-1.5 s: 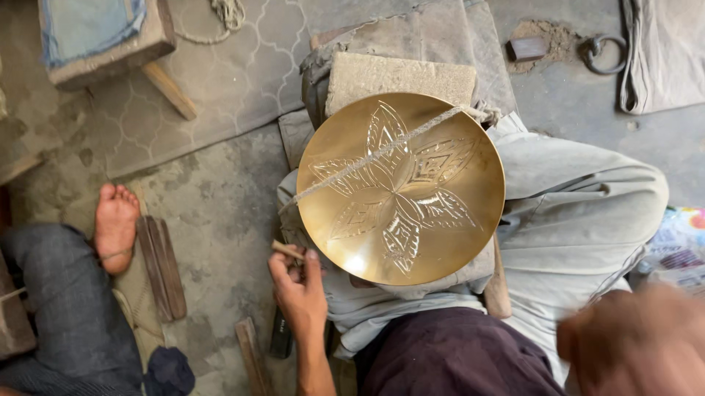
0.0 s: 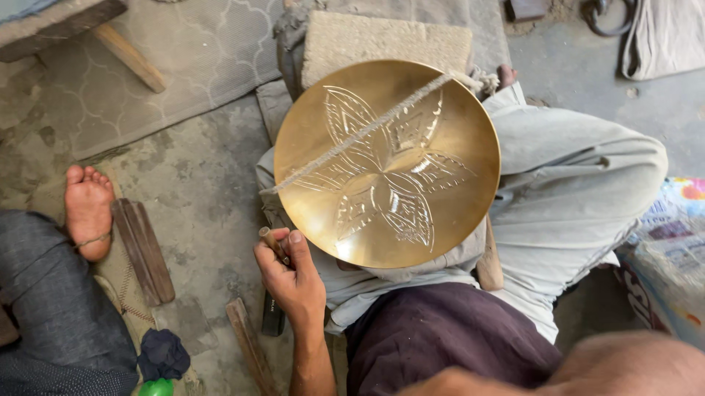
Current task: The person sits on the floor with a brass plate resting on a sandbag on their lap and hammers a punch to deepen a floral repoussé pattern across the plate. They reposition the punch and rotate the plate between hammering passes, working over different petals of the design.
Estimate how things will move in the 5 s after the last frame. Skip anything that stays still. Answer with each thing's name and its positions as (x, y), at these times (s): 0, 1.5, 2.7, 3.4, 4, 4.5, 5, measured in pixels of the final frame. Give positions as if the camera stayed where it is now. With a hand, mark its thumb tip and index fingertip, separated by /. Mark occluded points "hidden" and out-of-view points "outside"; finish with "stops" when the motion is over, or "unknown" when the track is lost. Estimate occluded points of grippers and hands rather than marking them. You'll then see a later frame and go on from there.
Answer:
small metal punch: (273, 244) (251, 182) (280, 228) (346, 195) (424, 184) (422, 187) (421, 190)
wooden mallet stick: hidden hidden (573, 175) (651, 169) (546, 184) (556, 195) (549, 195)
left hand: (295, 233)/(288, 234) (275, 168)/(263, 159) (292, 216)/(290, 212) (373, 206)/(359, 190) (422, 201)/(429, 170) (394, 202)/(426, 177) (392, 202)/(426, 178)
right hand: outside (452, 77)/(464, 74) (456, 204)/(478, 183) (576, 210)/(602, 195) (561, 222)/(578, 177) (556, 217)/(573, 174) (555, 230)/(570, 183)

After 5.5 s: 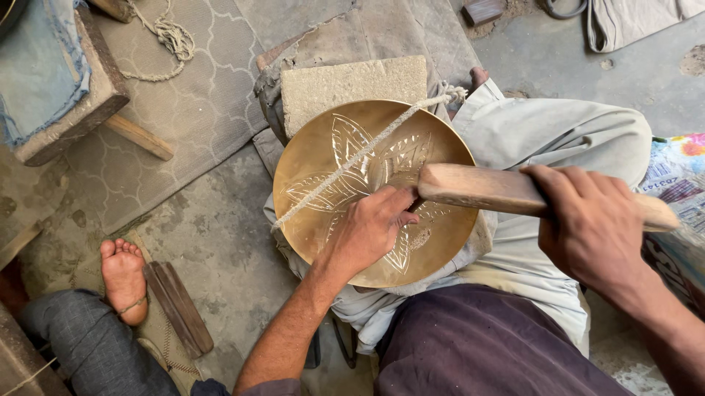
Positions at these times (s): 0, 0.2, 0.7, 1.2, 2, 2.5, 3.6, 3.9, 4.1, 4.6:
wooden mallet stick: (542, 196) (542, 201) (572, 163) (553, 177) (548, 174) (552, 195) (548, 172) (543, 191) (545, 199) (558, 196)
right hand: (550, 210)/(540, 166) (550, 216)/(552, 164) (548, 206)/(564, 155) (555, 211)/(566, 163) (553, 213)/(555, 161) (553, 211)/(544, 163) (538, 218)/(553, 159) (541, 217)/(556, 153) (538, 218)/(541, 159) (549, 211)/(539, 160)

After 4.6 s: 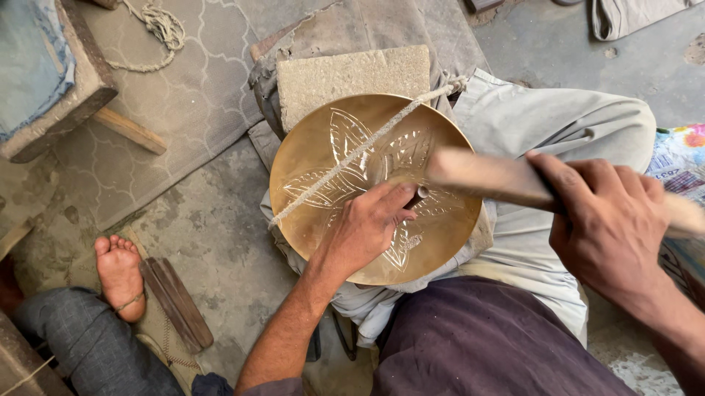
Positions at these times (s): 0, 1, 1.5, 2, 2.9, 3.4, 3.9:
small metal punch: (415, 198) (411, 197) (405, 200) (406, 198) (401, 198) (394, 198) (392, 196)
wooden mallet stick: (560, 189) (549, 175) (545, 190) (519, 179) (531, 187) (511, 165) (510, 168)
left hand: (393, 212)/(416, 186) (391, 214)/(413, 185) (390, 211)/(412, 185) (397, 211)/(408, 187) (387, 211)/(406, 185) (393, 211)/(395, 190) (391, 208)/(391, 190)
right hand: (551, 204)/(542, 153) (552, 204)/(550, 147) (545, 199)/(539, 147) (529, 204)/(539, 138) (535, 203)/(535, 147) (515, 208)/(522, 148) (521, 204)/(531, 141)

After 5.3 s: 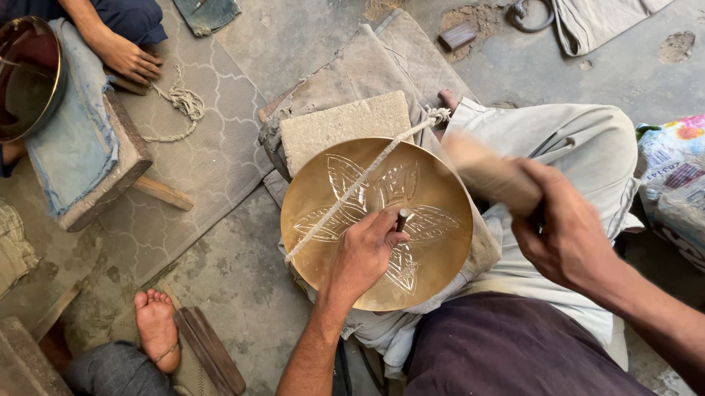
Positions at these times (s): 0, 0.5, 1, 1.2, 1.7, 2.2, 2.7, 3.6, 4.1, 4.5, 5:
wooden mallet stick: (507, 184) (524, 173) (515, 195) (521, 201) (537, 205) (514, 197) (523, 157) (522, 144) (504, 171) (501, 162) (502, 165)
left hand: (394, 235)/(405, 205) (393, 236)/(404, 211) (392, 237)/(404, 210) (398, 238)/(402, 217) (395, 238)/(402, 215) (403, 236)/(402, 211) (404, 234)/(402, 210) (400, 228)/(399, 203) (400, 230)/(396, 205) (400, 230)/(393, 208) (399, 229)/(390, 200)
right hand: (523, 214)/(511, 162) (528, 213)/(526, 156) (523, 214)/(508, 165) (525, 215)/(514, 168) (533, 208)/(501, 174) (518, 209)/(521, 157) (513, 200)/(516, 152) (520, 197)/(529, 147) (523, 192)/(513, 146) (501, 187)/(505, 143) (508, 187)/(496, 136)

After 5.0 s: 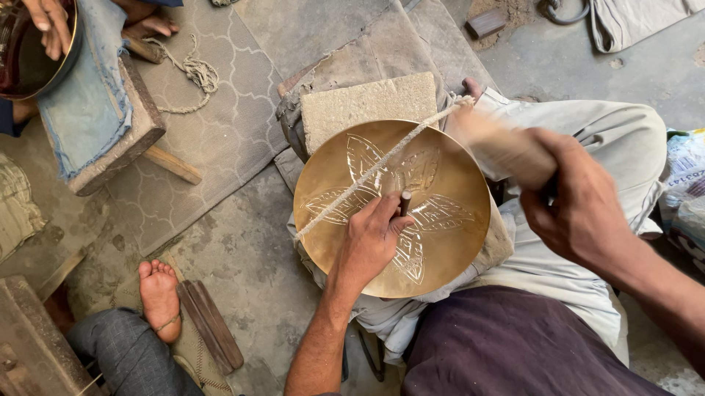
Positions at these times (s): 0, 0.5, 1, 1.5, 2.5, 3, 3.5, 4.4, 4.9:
small metal punch: (404, 204) (403, 203) (317, 250) (334, 253) (395, 201) (393, 195) (388, 196) (384, 195) (382, 197)
wooden mallet stick: (523, 160) (533, 174) (564, 102) (551, 102) (525, 144) (487, 103) (469, 112) (439, 113) (434, 111)
left hand: (411, 218)/(404, 188) (410, 216)/(401, 196) (340, 250)/(326, 243) (358, 256)/(339, 244) (410, 207)/(392, 201) (409, 206)/(392, 200) (406, 205)/(388, 203) stops
right hand: (527, 183)/(521, 130) (523, 183)/(504, 145) (484, 160)/(508, 109) (484, 174)/(495, 137) (512, 145)/(482, 111) (514, 148)/(507, 91) (498, 146)/(486, 89) (481, 123)/(447, 97) (476, 142)/(451, 83)

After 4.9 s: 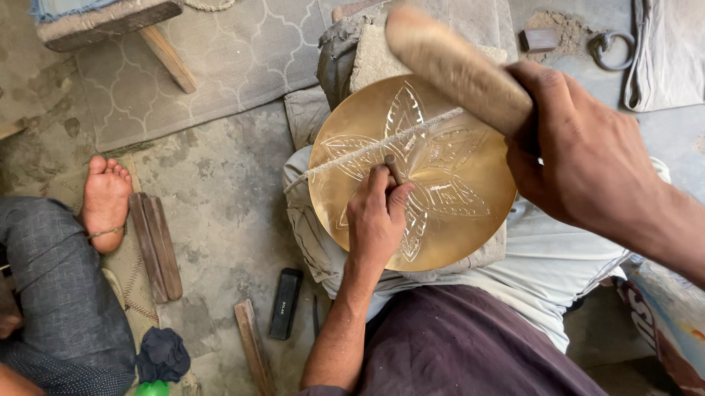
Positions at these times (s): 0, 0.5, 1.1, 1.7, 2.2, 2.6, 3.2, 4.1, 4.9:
small metal punch: (394, 171) (390, 184) (388, 175) (388, 175) (390, 176) (389, 176) (394, 181) (388, 181) (390, 185)
wooden mallet stick: (490, 93) (509, 138) (482, 103) (452, 73) (485, 95) (487, 99) (520, 111) (505, 111) (513, 108)
left hand: (414, 182)/(394, 180) (407, 187)/(391, 188) (412, 184)/(392, 187) (409, 184)/(391, 184) (413, 184)/(395, 183) (411, 183)/(393, 183) (411, 184)/(394, 187) (410, 187)/(394, 187) (408, 189)/(392, 194)
right hand: (519, 138)/(520, 69) (490, 139)/(487, 86) (484, 111)/(458, 74) (496, 109)/(478, 54) (494, 101)/(453, 63) (492, 115)/(448, 79) (495, 113)/(456, 80) (481, 112)/(448, 84) (485, 109)/(451, 84)

